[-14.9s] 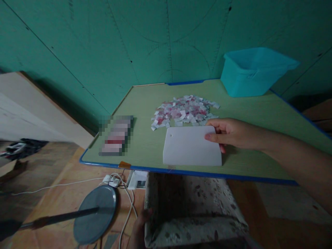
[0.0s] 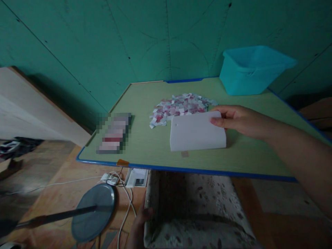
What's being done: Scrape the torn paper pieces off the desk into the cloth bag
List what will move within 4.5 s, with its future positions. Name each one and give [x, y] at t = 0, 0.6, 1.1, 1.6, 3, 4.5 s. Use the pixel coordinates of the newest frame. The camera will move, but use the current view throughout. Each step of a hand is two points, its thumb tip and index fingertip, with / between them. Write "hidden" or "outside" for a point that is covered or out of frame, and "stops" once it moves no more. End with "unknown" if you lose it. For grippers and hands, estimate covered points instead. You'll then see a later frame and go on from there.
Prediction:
white plastic scraper: [198, 131] [193, 126] [192, 135] [198, 133] [183, 134] [197, 144]
patterned cloth bag: [195, 209] [196, 208] [196, 208] [187, 209] [195, 210] [196, 210]
left hand: [152, 210]/[158, 195] [149, 206]/[151, 192] [151, 209]/[153, 186] [142, 212]/[146, 187] [151, 209]/[151, 181] [151, 210]/[152, 183]
right hand: [208, 120]/[205, 121] [206, 119]/[205, 121] [204, 126]/[205, 128] [208, 129]/[210, 128] [197, 127]/[191, 121] [208, 128]/[204, 129]

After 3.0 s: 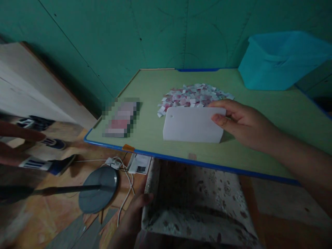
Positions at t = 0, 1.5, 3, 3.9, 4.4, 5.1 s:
white plastic scraper: [194, 124] [208, 136] [208, 142] [215, 100] [256, 87] [242, 94]
left hand: [153, 194]/[154, 169] [153, 195]/[155, 171] [156, 196]/[157, 171] [155, 198]/[157, 171] [155, 195]/[161, 183] [160, 193]/[161, 174]
right hand: [211, 118]/[203, 111] [224, 120]/[219, 121] [225, 131]/[217, 132] [240, 101]/[235, 97] [279, 70]/[278, 70] [257, 81]/[250, 82]

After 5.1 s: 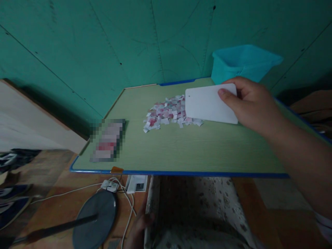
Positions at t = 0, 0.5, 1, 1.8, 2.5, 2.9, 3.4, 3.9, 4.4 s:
white plastic scraper: [211, 104] [201, 108] [197, 120] [197, 122] [190, 130] [187, 144] [187, 140] [193, 145] [196, 133]
right hand: [218, 92]/[215, 92] [212, 97]/[210, 96] [204, 110]/[205, 110] [205, 113]/[207, 113] [200, 123]/[201, 122] [195, 134]/[197, 134] [197, 130]/[198, 131] [200, 134]/[201, 134] [201, 121]/[202, 122]

